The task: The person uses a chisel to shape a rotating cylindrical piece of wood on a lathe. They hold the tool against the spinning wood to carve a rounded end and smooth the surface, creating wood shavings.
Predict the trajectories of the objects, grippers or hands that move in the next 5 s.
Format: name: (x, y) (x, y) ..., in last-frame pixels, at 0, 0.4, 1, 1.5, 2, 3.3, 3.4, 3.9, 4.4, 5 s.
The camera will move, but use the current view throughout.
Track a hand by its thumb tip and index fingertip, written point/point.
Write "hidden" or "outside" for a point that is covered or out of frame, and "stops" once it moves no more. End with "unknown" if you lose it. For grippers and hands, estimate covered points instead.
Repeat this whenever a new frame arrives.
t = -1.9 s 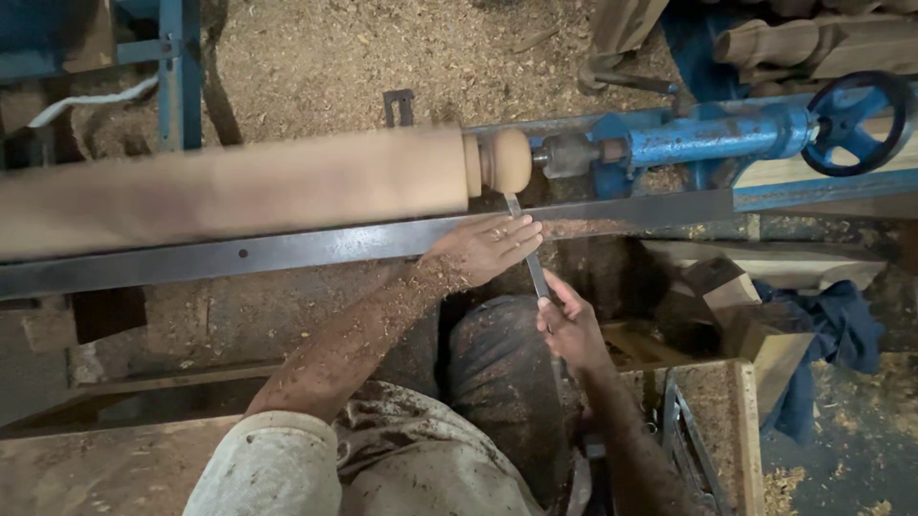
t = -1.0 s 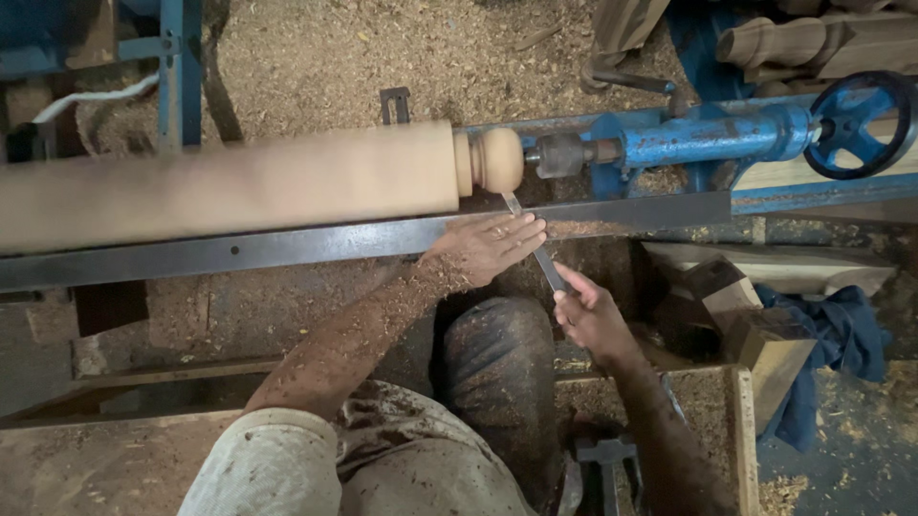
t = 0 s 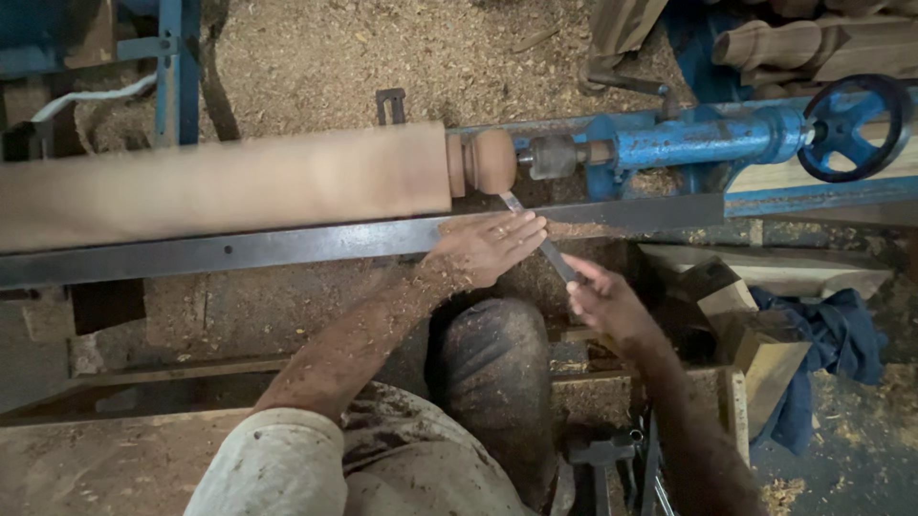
flat steel chisel: (564, 269) (558, 274) (585, 257) (601, 239) (608, 225) (583, 254) (578, 257) (552, 272) (526, 287) (504, 287)
left hand: (515, 257)/(539, 229) (520, 255)/(539, 229) (527, 258)/(549, 226) (531, 250)/(573, 203) (548, 245)/(572, 188) (549, 246)/(551, 210) (549, 246)/(551, 211) (525, 238)/(542, 218) (505, 251)/(522, 228) (497, 245)/(514, 228)
right hand: (569, 289)/(561, 258) (563, 294)/(557, 261) (592, 271)/(579, 250) (616, 253)/(604, 235) (612, 235)/(600, 218) (586, 267)/(582, 245) (583, 272)/(579, 247) (551, 285)/(554, 261) (522, 300)/(528, 278) (497, 305)/(508, 280)

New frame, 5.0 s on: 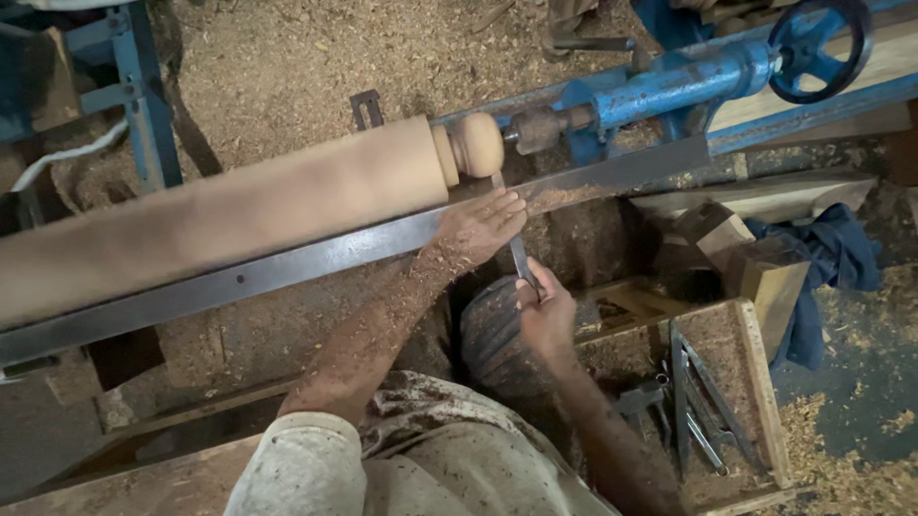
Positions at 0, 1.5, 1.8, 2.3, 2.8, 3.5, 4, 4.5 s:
flat steel chisel: (524, 269) (486, 275) (483, 277) (482, 277) (481, 279) (556, 286) (525, 306) (520, 295)
left hand: (509, 230)/(523, 211) (487, 250)/(500, 223) (487, 252)/(500, 223) (485, 254)/(498, 222) (484, 251)/(498, 222) (556, 307)/(570, 278) (504, 278)/(506, 264) (489, 252)/(502, 231)
right hand: (520, 287)/(525, 262) (480, 291)/(491, 262) (476, 293)/(486, 260) (473, 292)/(486, 262) (471, 292)/(484, 263) (595, 327)/(581, 286) (532, 339)/(520, 342) (518, 334)/(519, 314)

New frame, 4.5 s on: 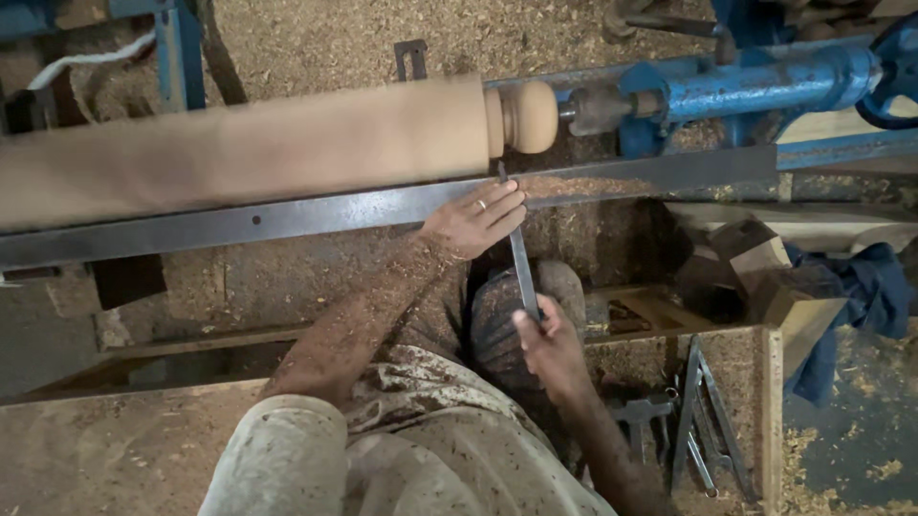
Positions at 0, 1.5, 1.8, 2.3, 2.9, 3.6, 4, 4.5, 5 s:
flat steel chisel: (525, 280) (520, 274) (521, 273) (540, 272) (542, 259) (545, 269) (545, 268) (548, 269) (553, 267)
left hand: (500, 230)/(517, 210) (495, 232)/(516, 200) (495, 232)/(514, 204) (517, 219)/(539, 197) (521, 219)/(543, 195) (522, 215)/(545, 190) (524, 217)/(544, 191) (527, 208)/(548, 186) (526, 203)/(551, 181)
right hand: (516, 319)/(520, 299) (521, 314)/(519, 276) (521, 317)/(523, 277) (537, 309)/(538, 274) (549, 297)/(548, 267) (544, 302)/(543, 268) (546, 304)/(546, 268) (548, 301)/(547, 265) (553, 291)/(549, 260)

